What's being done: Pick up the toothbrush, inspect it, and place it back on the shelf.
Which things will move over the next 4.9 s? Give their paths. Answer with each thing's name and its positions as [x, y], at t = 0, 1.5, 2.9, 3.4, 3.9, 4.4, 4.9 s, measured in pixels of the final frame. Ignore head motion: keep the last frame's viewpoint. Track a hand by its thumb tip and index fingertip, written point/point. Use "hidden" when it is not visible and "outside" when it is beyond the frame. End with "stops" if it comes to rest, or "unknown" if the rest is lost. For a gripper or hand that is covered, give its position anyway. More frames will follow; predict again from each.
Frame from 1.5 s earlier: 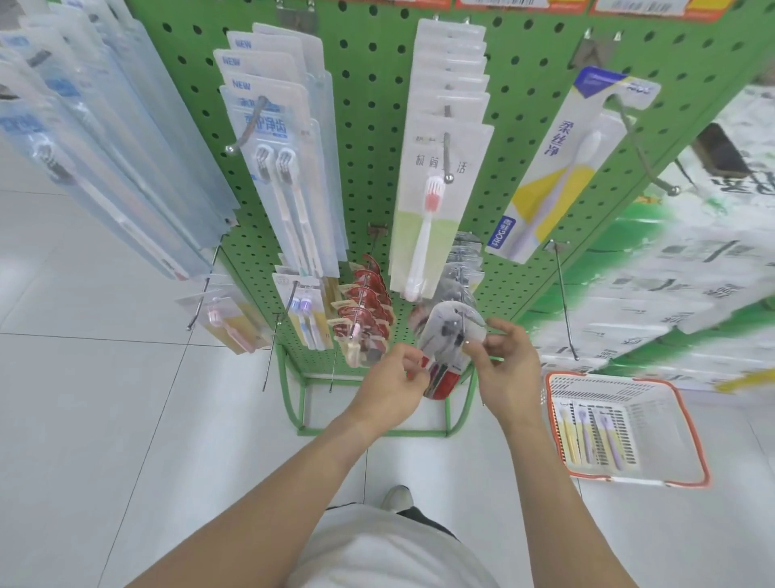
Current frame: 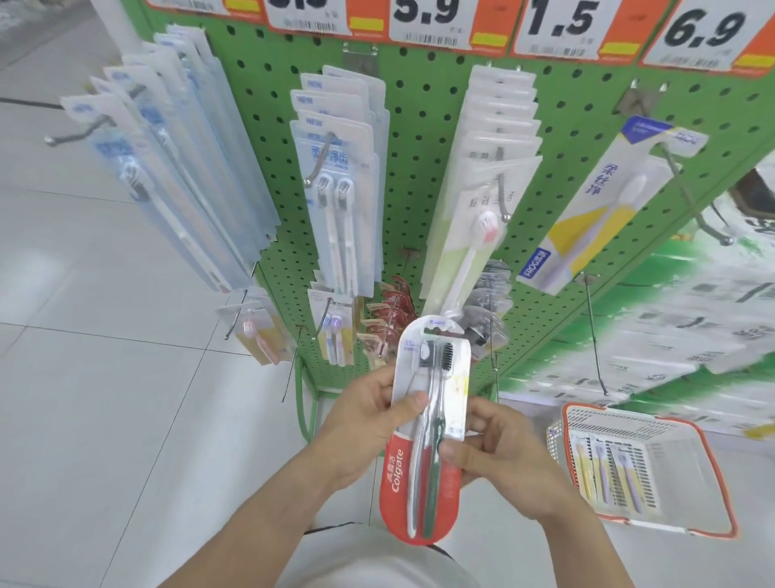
Colgate twin toothbrush pack (white and green brushes): [426, 430] [401, 408] [372, 380] [356, 395] [353, 421] [356, 439] [379, 422]
left hand: [426, 394]/[433, 372] [398, 424]/[401, 402] [385, 383]/[369, 355] [332, 375]/[344, 353] [338, 376]/[331, 348] [344, 379]/[333, 354] [362, 422]/[362, 375]
right hand: [436, 444]/[431, 410] [402, 453]/[407, 423] [366, 459]/[369, 407] [369, 455]/[381, 418] [363, 487]/[358, 448] [371, 472]/[365, 470] [393, 459]/[380, 458]

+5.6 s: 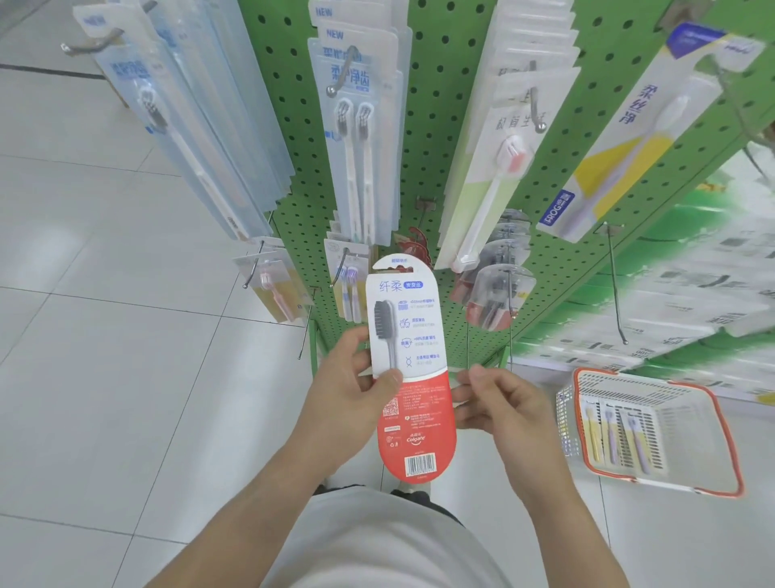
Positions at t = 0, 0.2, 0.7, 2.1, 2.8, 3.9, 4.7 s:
Colgate twin toothbrush pack (white and green brushes): [411, 369] [425, 371] [473, 370] [500, 314] stops
Colgate twin toothbrush pack (navy and pink brushes): [499, 297] [499, 297] [499, 297] [499, 297] [491, 289] [441, 359] [403, 393]
left hand: [399, 372]/[393, 333] [416, 381]/[415, 336] [455, 395]/[466, 355] [492, 298]/[502, 294] [470, 287]/[473, 277] [415, 309]/[413, 313] [370, 351]/[384, 353]
right hand: [471, 368]/[454, 381] [468, 365]/[462, 364] [498, 356]/[491, 382] [551, 291]/[539, 280] [514, 276]/[510, 273] [491, 358]/[493, 344] [405, 462]/[402, 425]

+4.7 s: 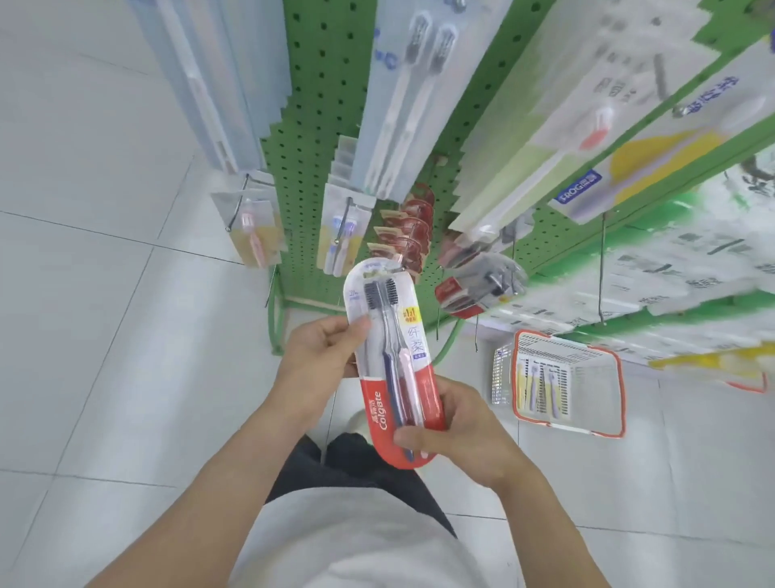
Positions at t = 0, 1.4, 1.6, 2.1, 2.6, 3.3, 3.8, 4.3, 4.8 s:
Colgate twin toothbrush pack (navy and pink brushes): [392, 363] [528, 374] [522, 367] [513, 385] [502, 395] [516, 386] [519, 372] [535, 357] [504, 386]
left hand: [366, 320]/[379, 322] [511, 355]/[495, 344] [469, 358]/[452, 345] [479, 346]/[482, 329] [501, 381]/[480, 340] [493, 359]/[485, 330] [508, 351]/[483, 315] [509, 334]/[490, 308] [480, 343]/[485, 330]
right hand: [398, 433]/[394, 396] [553, 422]/[529, 393] [533, 412]/[529, 400] [529, 448]/[526, 402] [518, 456]/[509, 405] [534, 471]/[515, 387] [522, 417]/[514, 370] [534, 403]/[531, 398] [505, 429]/[498, 426]

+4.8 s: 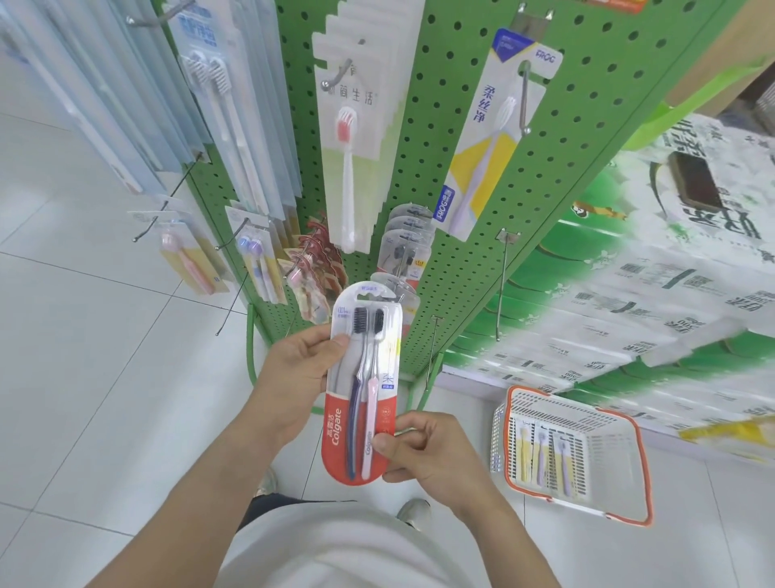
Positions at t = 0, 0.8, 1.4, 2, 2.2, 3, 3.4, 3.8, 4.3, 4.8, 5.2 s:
Colgate twin toothbrush pack (navy and pink brushes): [362, 383] [383, 368] [379, 358] [396, 305] [397, 298] [393, 304] stops
Colgate twin toothbrush pack (navy and white brushes): [403, 256] [403, 256] [403, 256] [403, 256] [403, 256] [401, 250] [390, 257] [386, 264] [352, 272] [323, 315] [328, 334]
left hand: [346, 341]/[359, 331] [370, 327]/[362, 296] [380, 332]/[373, 284] [393, 320]/[380, 270] [394, 313]/[374, 264] [377, 295]/[374, 269] [353, 285]/[354, 260] [362, 271]/[362, 270] [345, 274]/[344, 282] [317, 301]/[318, 307] [297, 302]/[299, 305]
right hand: [377, 437]/[376, 436] [409, 352]/[410, 355] [400, 350]/[402, 358] [411, 319]/[410, 329] [410, 303]/[423, 298] [419, 258]/[428, 256] [413, 261]/[416, 258] [418, 265]/[410, 262] [428, 278]/[424, 270] [431, 319]/[435, 313] [413, 358]/[417, 354]

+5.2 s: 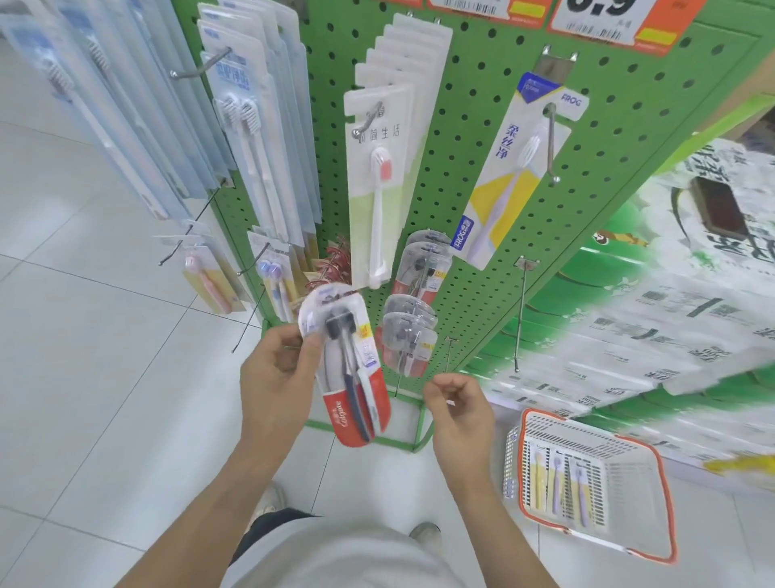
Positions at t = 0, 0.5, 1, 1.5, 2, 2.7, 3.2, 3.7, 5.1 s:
Colgate twin toothbrush pack (navy and white brushes): [345, 365] [392, 414] [403, 399] [410, 395] [413, 384] [427, 386] [404, 389] [391, 405] [399, 408]
left hand: [315, 331]/[316, 334] [351, 347]/[366, 332] [377, 350]/[397, 338] [395, 379]/[406, 389] [395, 376]/[406, 380] [423, 408]/[413, 377] [405, 365]/[400, 352] [357, 358]/[383, 351] [370, 358]/[380, 366]
right hand: [428, 387]/[432, 384] [405, 440]/[394, 419] [413, 429]/[398, 412] [420, 430]/[411, 412] [424, 470]/[418, 420] [431, 469]/[428, 427] [430, 457]/[420, 414] [416, 443]/[437, 397] [416, 414]/[429, 391]

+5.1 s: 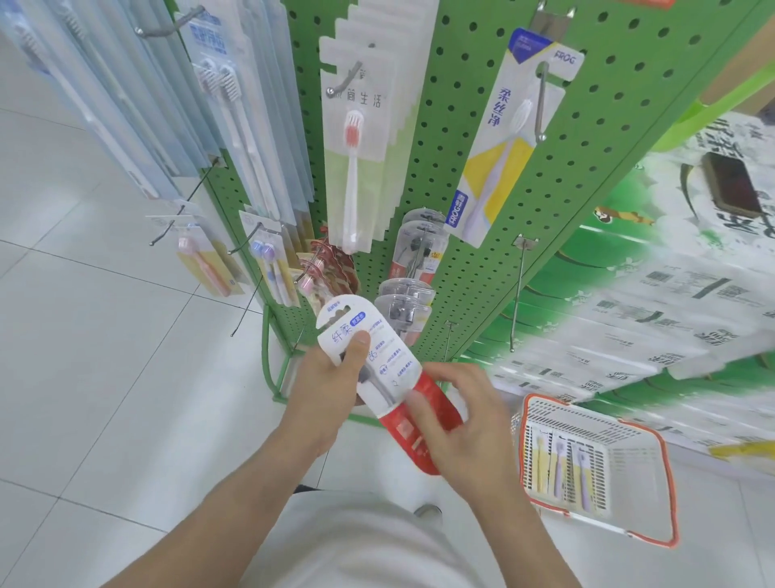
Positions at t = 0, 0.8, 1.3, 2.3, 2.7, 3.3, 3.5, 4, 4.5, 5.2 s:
Colgate twin toothbrush pack (navy and white brushes): [390, 383] [398, 391] [412, 368] [403, 324] [403, 317] [397, 316] [396, 313] [397, 321] [391, 335] [391, 338]
Colgate twin toothbrush pack: [419, 251] [419, 251] [419, 251] [419, 251] [419, 251] [408, 243] [413, 242] [416, 244] [407, 251] [391, 261]
left hand: [362, 334]/[372, 342] [385, 361]/[385, 347] [392, 332]/[386, 313] [385, 305]/[371, 276] [381, 293]/[384, 264] [386, 256]/[394, 258] [397, 252]/[395, 263] [398, 258]/[394, 265] [378, 264]/[378, 264] [372, 276]/[374, 266]
right hand: [406, 389]/[420, 367] [391, 405]/[392, 396] [428, 359]/[426, 353] [420, 322]/[423, 325] [414, 311]/[438, 256] [412, 309]/[414, 269] [420, 303]/[420, 265] [427, 303]/[422, 264] [426, 305]/[424, 264] [428, 308]/[415, 285]

